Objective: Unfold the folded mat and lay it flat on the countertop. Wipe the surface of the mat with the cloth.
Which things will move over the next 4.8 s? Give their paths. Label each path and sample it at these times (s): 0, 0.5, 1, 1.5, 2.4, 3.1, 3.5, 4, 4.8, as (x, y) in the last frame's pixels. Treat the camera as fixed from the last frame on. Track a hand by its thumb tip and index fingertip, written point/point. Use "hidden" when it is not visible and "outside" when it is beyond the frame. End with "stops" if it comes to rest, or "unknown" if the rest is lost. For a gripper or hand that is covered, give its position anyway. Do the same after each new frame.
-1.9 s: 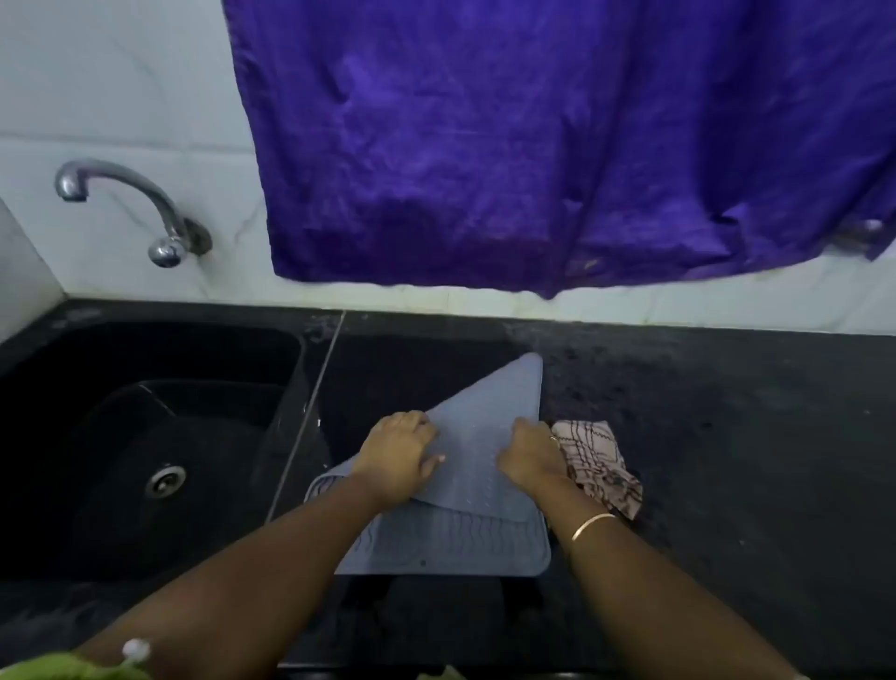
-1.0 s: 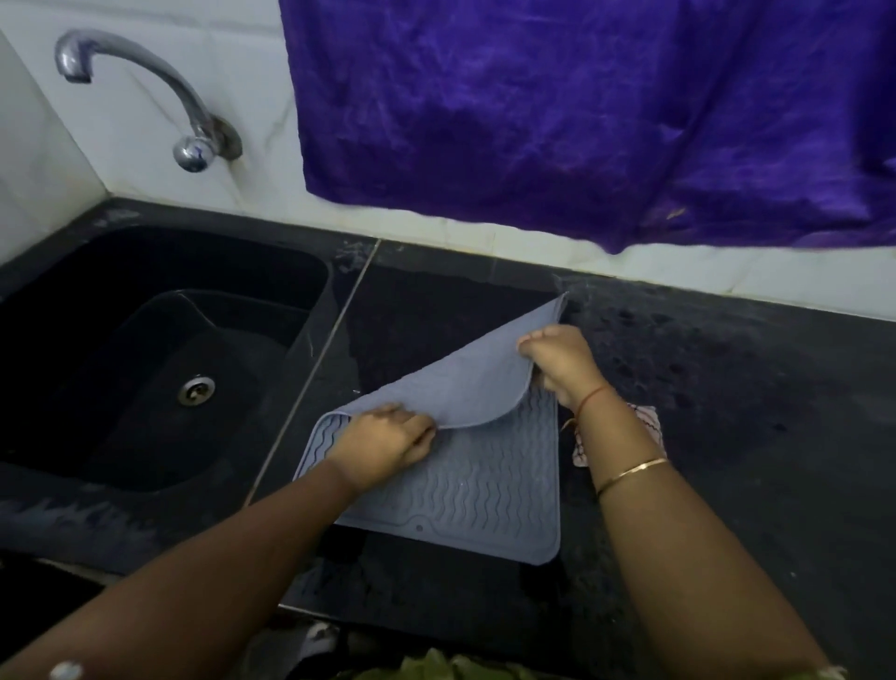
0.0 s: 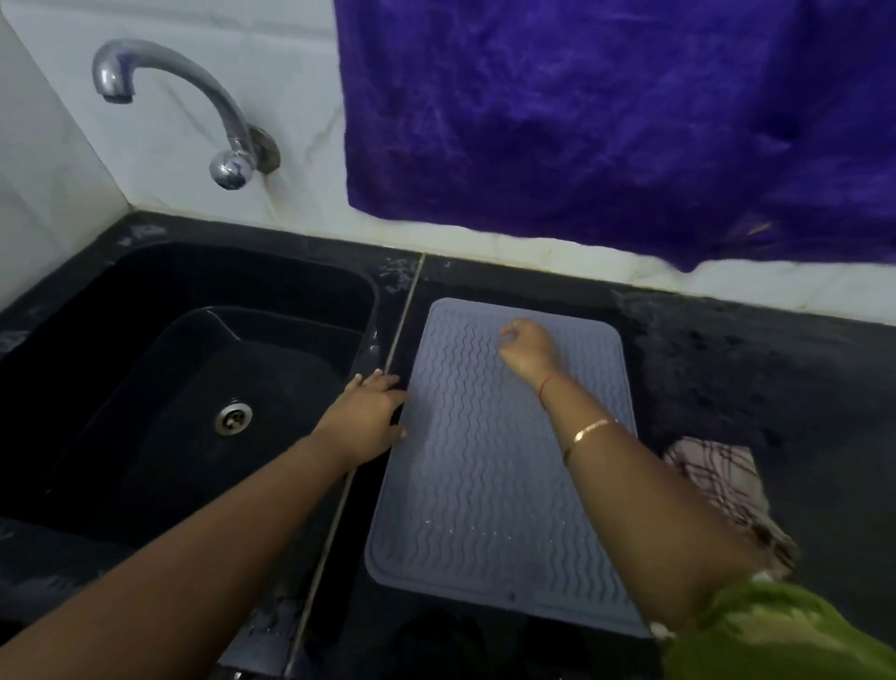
pink checked cloth: (728, 484) (748, 504) (682, 448) (589, 326) (490, 306) (493, 309) (508, 307) (435, 310) (434, 344)
left hand: (405, 424)/(412, 384) (435, 458)/(432, 395) (431, 463)/(428, 402) (435, 380)/(443, 360) (445, 372)/(446, 332) (444, 374)/(445, 335) (444, 374)/(445, 336) (441, 373)/(447, 339) (413, 458)/(434, 371)
right hand: (507, 340)/(497, 342) (662, 456)/(677, 434) (689, 426)/(688, 419) (613, 309)/(601, 282) (507, 322)/(506, 299) (506, 328)/(508, 297) (507, 325)/(512, 305) (445, 318)/(432, 303) (437, 362)/(422, 343)

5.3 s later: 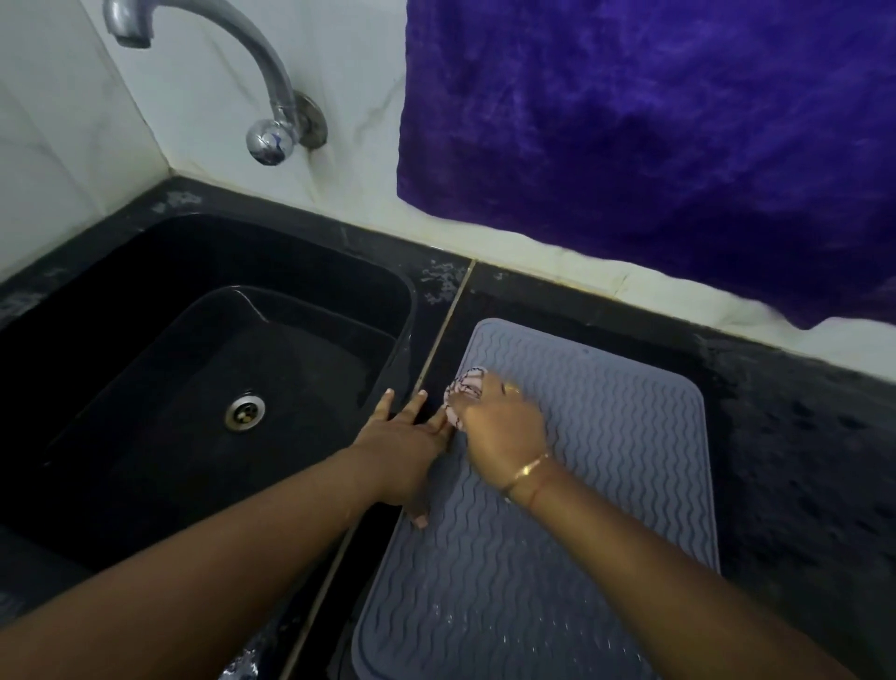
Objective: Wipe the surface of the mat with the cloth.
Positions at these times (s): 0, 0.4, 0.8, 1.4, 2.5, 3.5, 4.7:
pink checked cloth: (465, 393) (479, 343) (487, 333) (469, 371) (447, 432) (405, 610) (470, 440)
left hand: (426, 518)/(459, 408) (425, 516)/(456, 406) (422, 515)/(455, 406) (427, 510)/(443, 448) (390, 567)/(332, 450) (397, 568)/(293, 464) (391, 551)/(406, 430)
right hand: (466, 415)/(453, 390) (488, 356)/(478, 341) (499, 351)/(489, 328) (485, 376)/(472, 359) (469, 441)/(448, 412) (428, 633)/(408, 620) (468, 463)/(463, 436)

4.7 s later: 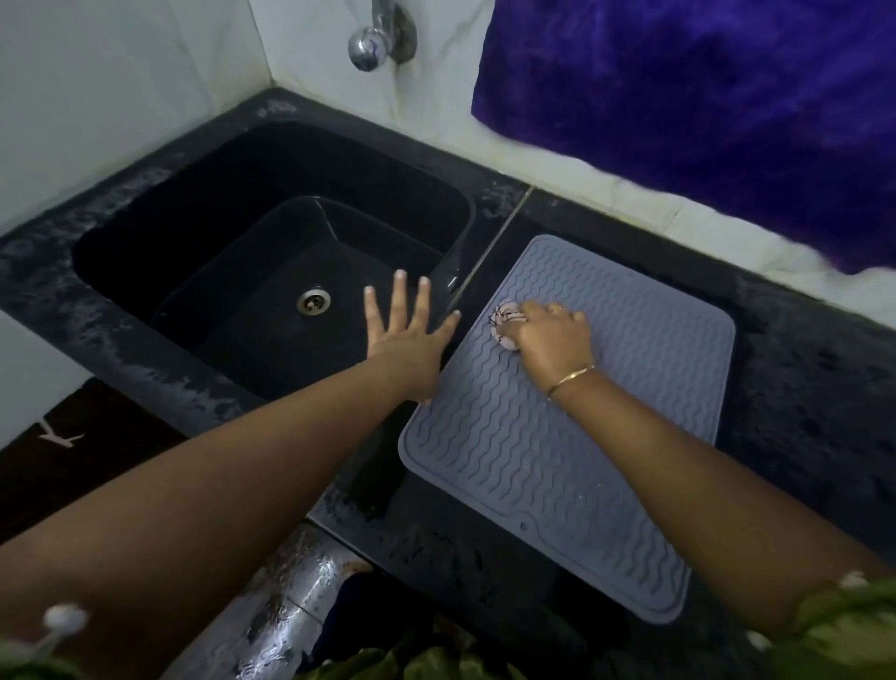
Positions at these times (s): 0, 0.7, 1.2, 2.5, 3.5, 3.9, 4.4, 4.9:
pink checked cloth: (507, 324) (526, 298) (558, 247) (594, 250) (571, 319) (567, 308) (563, 294) (516, 382)
left hand: (430, 397)/(454, 306) (425, 397)/(496, 320) (459, 366)/(505, 313) (422, 397)/(501, 315) (424, 391)/(501, 312) (422, 397)/(502, 310) (424, 395)/(505, 308) (429, 400)/(505, 319)
right hand: (502, 340)/(501, 323) (527, 309)/(523, 294) (566, 266)/(559, 245) (590, 259)/(591, 250) (576, 329)/(574, 309) (565, 313)/(567, 304) (569, 304)/(563, 292) (513, 399)/(509, 373)

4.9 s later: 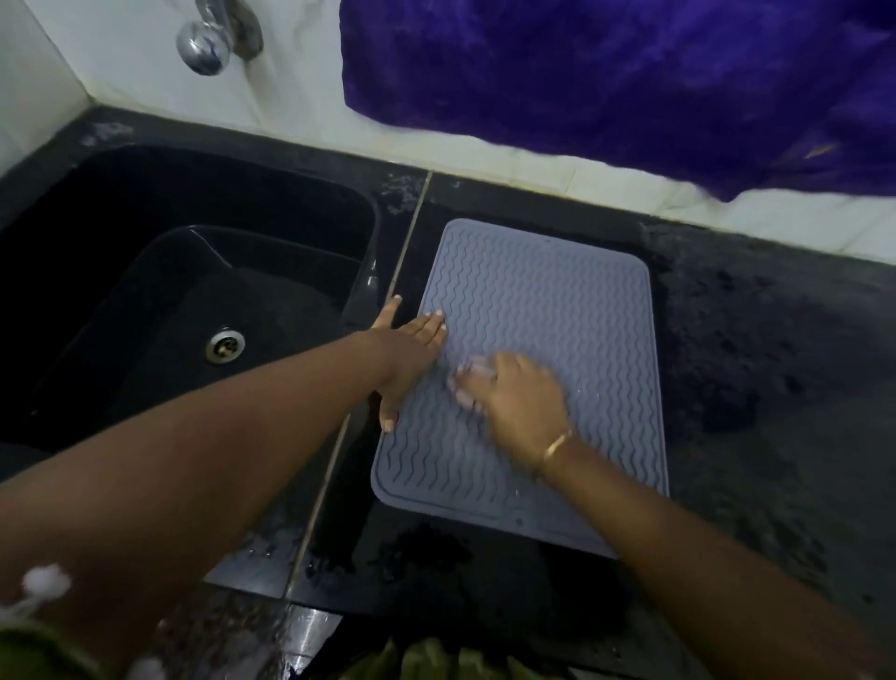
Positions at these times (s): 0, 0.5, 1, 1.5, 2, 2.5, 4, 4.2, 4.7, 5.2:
pink checked cloth: (470, 381) (448, 458) (458, 371) (483, 341) (474, 404) (472, 452) (492, 224) (558, 241) (521, 287) (517, 290)
left hand: (388, 425)/(441, 318) (394, 431)/(436, 345) (394, 430)/(437, 346) (389, 428)/(438, 344) (385, 428)/(437, 343) (388, 426)/(439, 343) (441, 416)/(481, 299) stops
right hand: (473, 400)/(461, 374) (456, 505)/(439, 475) (455, 383)/(448, 367) (488, 347)/(481, 331) (474, 405)/(462, 386) (475, 475)/(452, 447) (494, 235)/(489, 216) (569, 254)/(561, 229) (522, 308)/(515, 289) (520, 305)/(513, 280)

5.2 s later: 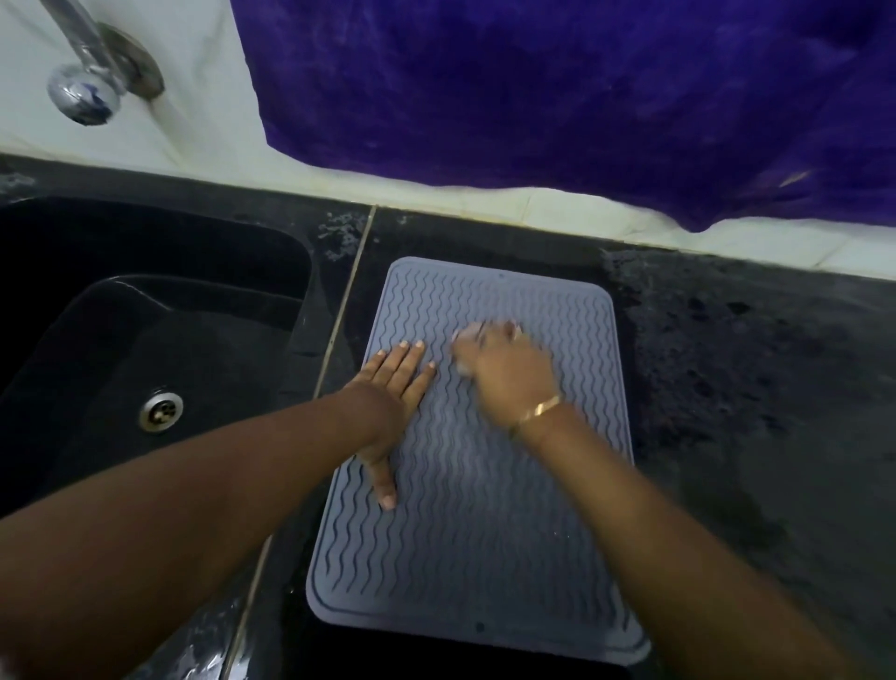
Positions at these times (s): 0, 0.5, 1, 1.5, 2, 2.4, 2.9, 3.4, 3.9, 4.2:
pink checked cloth: (469, 345) (477, 296) (457, 430) (442, 515) (457, 411) (442, 582) (452, 498) (466, 434) (485, 487) (503, 399)
left hand: (390, 503)/(432, 354) (389, 504)/(430, 353) (388, 495)/(430, 356) (393, 503)/(428, 382) (388, 502)/(426, 402) (386, 501)/(425, 397) (386, 506)/(423, 398) (390, 507)/(426, 399) stops
right hand: (473, 363)/(464, 332) (493, 307)/(482, 285) (474, 440)/(466, 411) (463, 546)/(442, 489) (476, 432)/(469, 384) (474, 589)/(436, 545) (482, 507)/(456, 470) (506, 431)/(488, 399) (513, 501)/(500, 471) (523, 411)/(515, 383)

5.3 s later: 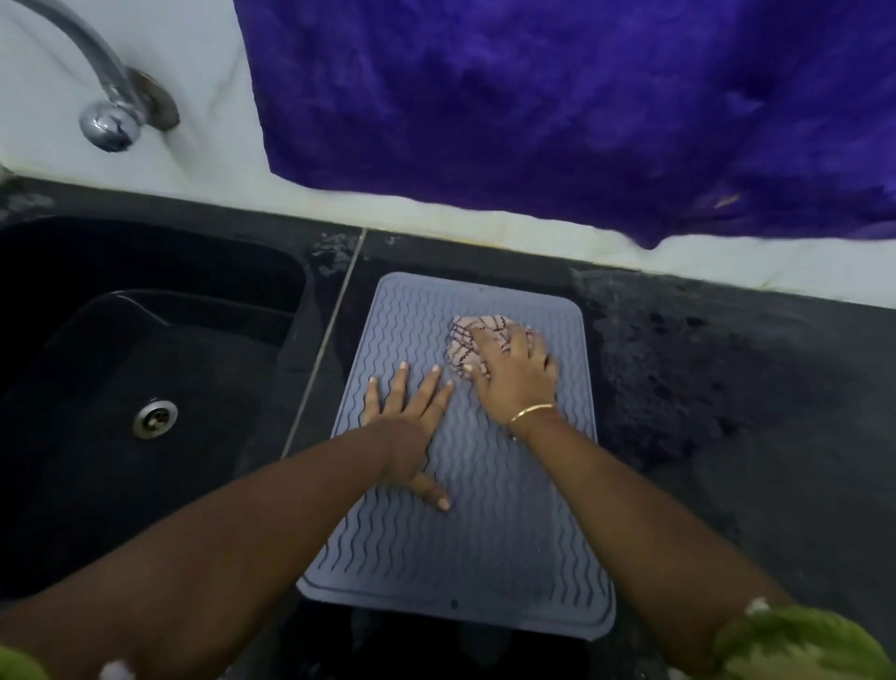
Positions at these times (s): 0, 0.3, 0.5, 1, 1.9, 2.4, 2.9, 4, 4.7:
pink checked cloth: (479, 342) (502, 280) (437, 293) (479, 294) (476, 357) (490, 304) (467, 456) (466, 467) (464, 459)
left hand: (447, 512)/(450, 379) (448, 508)/(451, 377) (448, 509)/(450, 376) (448, 506)/(451, 378) (449, 507)/(449, 376) (448, 504)/(450, 378) (449, 501)/(449, 376) (444, 482)/(429, 396) (436, 459)/(429, 395)
right hand: (471, 363)/(480, 327) (507, 298)/(518, 269) (439, 314)/(443, 278) (482, 318)/(486, 284) (489, 375)/(471, 339) (510, 312)/(501, 288) (491, 488)/(468, 448) (488, 497)/(467, 444) (490, 480)/(471, 434)

